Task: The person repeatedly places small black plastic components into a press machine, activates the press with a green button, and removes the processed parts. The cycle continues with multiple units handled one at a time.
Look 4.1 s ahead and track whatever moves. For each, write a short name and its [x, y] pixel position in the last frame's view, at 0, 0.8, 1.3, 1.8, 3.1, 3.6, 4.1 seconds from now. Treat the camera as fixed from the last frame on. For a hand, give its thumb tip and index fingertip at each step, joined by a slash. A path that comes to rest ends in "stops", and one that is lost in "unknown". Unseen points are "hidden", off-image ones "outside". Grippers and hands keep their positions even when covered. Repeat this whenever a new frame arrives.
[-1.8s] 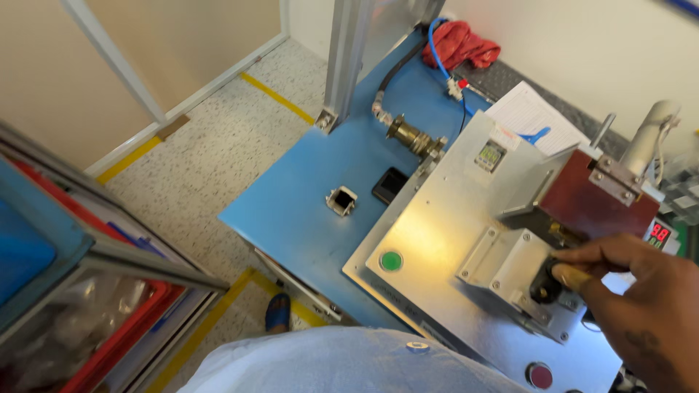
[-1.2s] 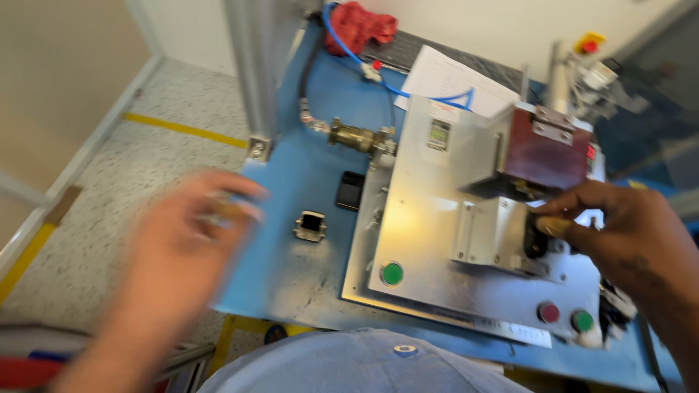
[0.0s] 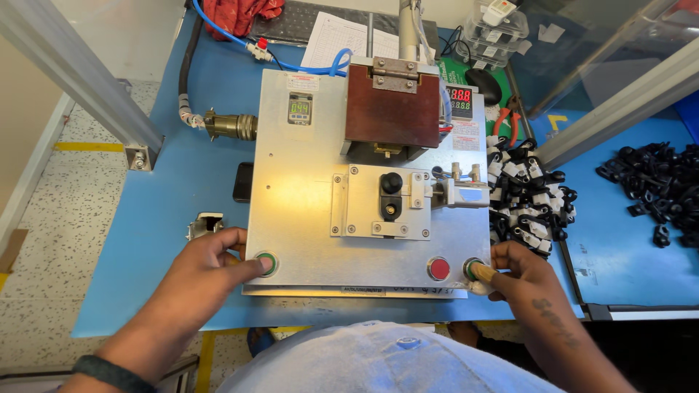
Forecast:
black plastic component with white body: [391, 196] [391, 196] [391, 196] [391, 196] [232, 256] [227, 255] [235, 259]
left hand: [276, 258]/[268, 253] [277, 256]/[268, 251] [279, 259]/[270, 257] [386, 211]/[369, 182] [275, 257]/[267, 257] [274, 256]/[267, 253] [283, 277]/[262, 240]
right hand: [475, 264]/[477, 264] [481, 268]/[473, 255] [478, 270]/[478, 261] [536, 196]/[554, 193] [416, 220]/[421, 169] [473, 268]/[476, 265] [457, 200]/[470, 166]

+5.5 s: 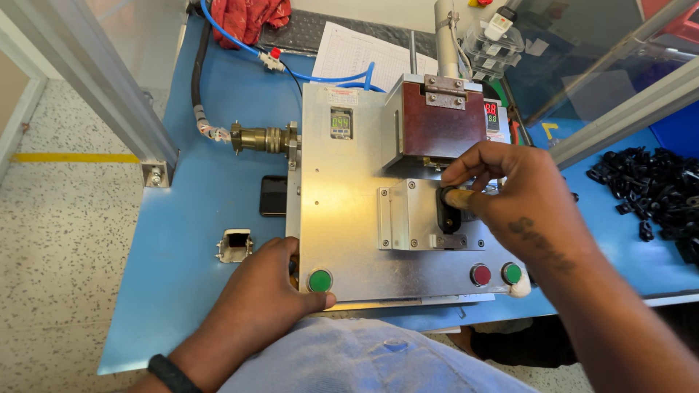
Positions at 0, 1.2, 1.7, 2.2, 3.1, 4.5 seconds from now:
black plastic component with white body: hidden [284, 277] [324, 239] [422, 199] [269, 268] [234, 281]
black plastic component with white body: [448, 210] [454, 213] [454, 213] [449, 211] [285, 265] [259, 264]
black plastic component with white body: hidden hidden [498, 226] [542, 201] [442, 212] [435, 211]
left hand: [335, 299]/[310, 259] [327, 278]/[307, 274] [366, 241]/[344, 216] [464, 205]/[450, 191] [321, 271]/[300, 259] [284, 266]/[275, 256]
right hand: [449, 200]/[446, 182] [496, 271]/[493, 264] [495, 235]/[500, 216] [565, 207]/[548, 184] [452, 215]/[443, 189] [443, 202]/[440, 188]

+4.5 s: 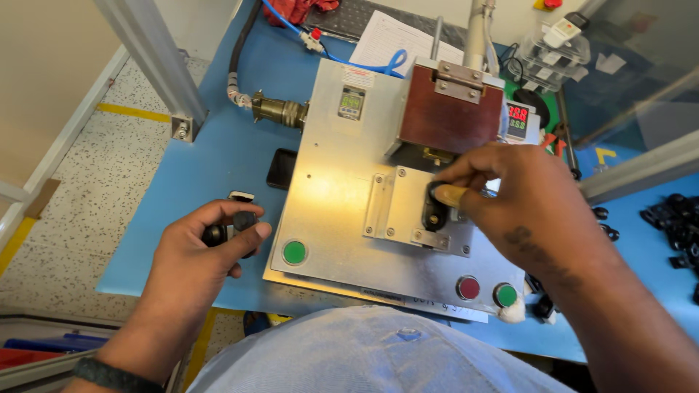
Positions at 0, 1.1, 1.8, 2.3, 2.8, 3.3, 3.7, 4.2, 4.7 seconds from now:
black plastic component with white body: [215, 235] [258, 234] [263, 239] [259, 244] [367, 205] [444, 184] [242, 169] [255, 218] [265, 222]
black plastic component with white body: hidden hidden hidden hidden hidden [540, 189] [437, 206] stops
left hand: [265, 231]/[262, 220] [308, 251]/[293, 245] [311, 255]/[292, 248] [304, 259]/[281, 254] [413, 220]/[388, 199] [471, 190]/[462, 171] [281, 173]/[276, 164] [301, 245]/[281, 225] [303, 258]/[283, 232]
right hand: [442, 196]/[444, 180] [447, 198]/[453, 179] [510, 295]/[508, 291] [495, 300]/[497, 289] [535, 263]/[546, 258] [566, 200]/[561, 175] [430, 241]/[440, 205] [485, 273]/[493, 240] [504, 299]/[510, 297]

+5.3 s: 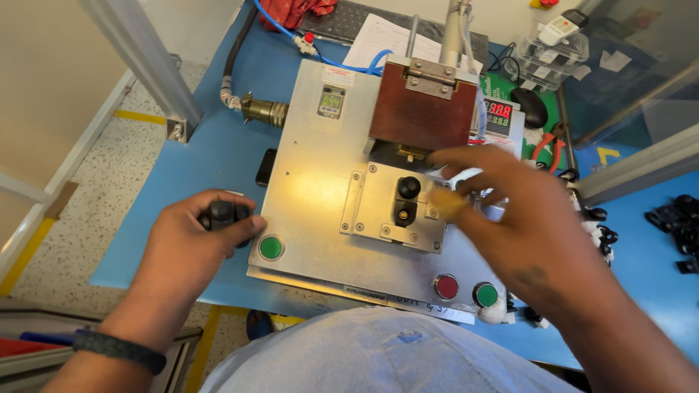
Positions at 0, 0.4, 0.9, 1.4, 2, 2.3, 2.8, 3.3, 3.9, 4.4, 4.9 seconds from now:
black plastic component with white body: [222, 215] [171, 221] [184, 216] [226, 228] [233, 228] [236, 231] [227, 225] [379, 178] [212, 173] [240, 217] [236, 221]
black plastic component with white body: hidden hidden hidden hidden hidden hidden hidden [542, 249] [419, 200] [416, 202] [410, 206]
left hand: [261, 222]/[254, 215] [196, 195]/[198, 194] [226, 212]/[231, 216] [275, 248]/[253, 245] [280, 259]/[254, 249] [280, 260]/[258, 248] [274, 237]/[261, 231] [417, 207]/[398, 170] [260, 170]/[260, 156] [271, 228]/[263, 207] [276, 248]/[253, 219]
right hand: [447, 203]/[449, 178] [412, 190]/[417, 176] [420, 190]/[420, 179] [429, 193]/[433, 179] [488, 298]/[487, 301] [487, 297]/[492, 295] [522, 275]/[526, 272] [567, 253]/[557, 237] [410, 208]/[416, 181] [408, 261]/[409, 219] [489, 299]/[498, 293]

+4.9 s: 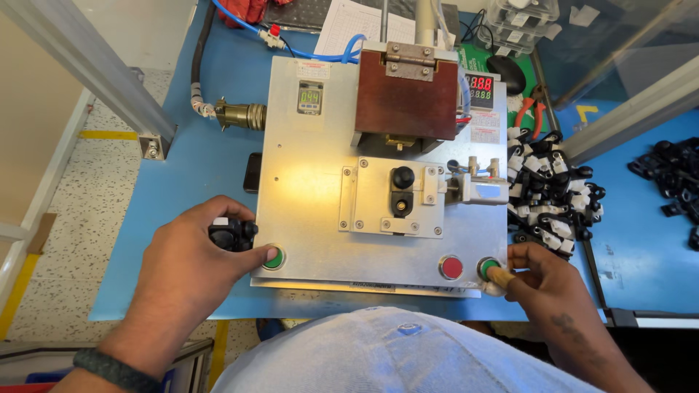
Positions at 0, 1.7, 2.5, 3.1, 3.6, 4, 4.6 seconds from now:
black plastic component with white body: [402, 191] [424, 190] [402, 199] [402, 199] [402, 199] [406, 197] [213, 222]
black plastic component with white body: hidden hidden hidden hidden hidden [503, 179] [410, 186]
left hand: [275, 254]/[246, 228] outside [274, 265]/[267, 253] [278, 259]/[258, 249] [377, 211]/[366, 175] [421, 187]/[407, 170] [231, 223]/[229, 210]
right hand: [491, 271]/[498, 263] [424, 174]/[426, 161] [492, 277]/[508, 266] [481, 272]/[483, 265] [506, 238]/[489, 228] [523, 181]/[513, 160] [388, 181]/[395, 169]

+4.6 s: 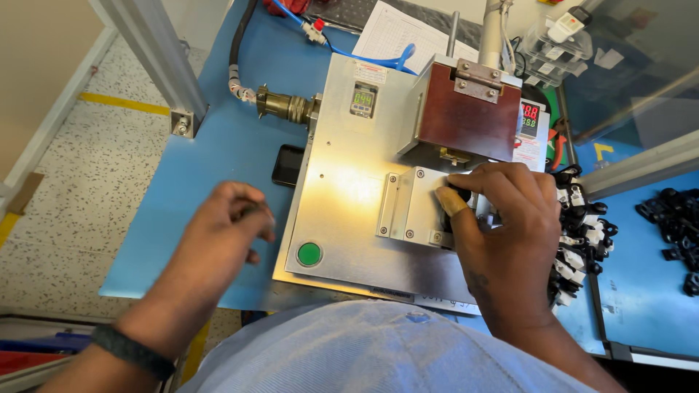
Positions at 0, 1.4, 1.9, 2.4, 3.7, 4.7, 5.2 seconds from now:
black plastic component with white body: [247, 212] [270, 252] [272, 251] [274, 249] [263, 252] [254, 255] [358, 201]
black plastic component with white body: [457, 199] [439, 205] [445, 205] stops
left hand: [269, 215]/[265, 202] [323, 270]/[301, 237] [320, 276]/[301, 234] [318, 279]/[299, 234] [311, 258]/[302, 251] [305, 253]/[284, 243] [402, 214]/[395, 190]
right hand: [441, 192]/[452, 181] [535, 247]/[554, 205] [453, 194]/[456, 184] [445, 195]/[453, 185] [502, 289]/[502, 279] [485, 284]/[484, 274] [512, 276]/[512, 265]

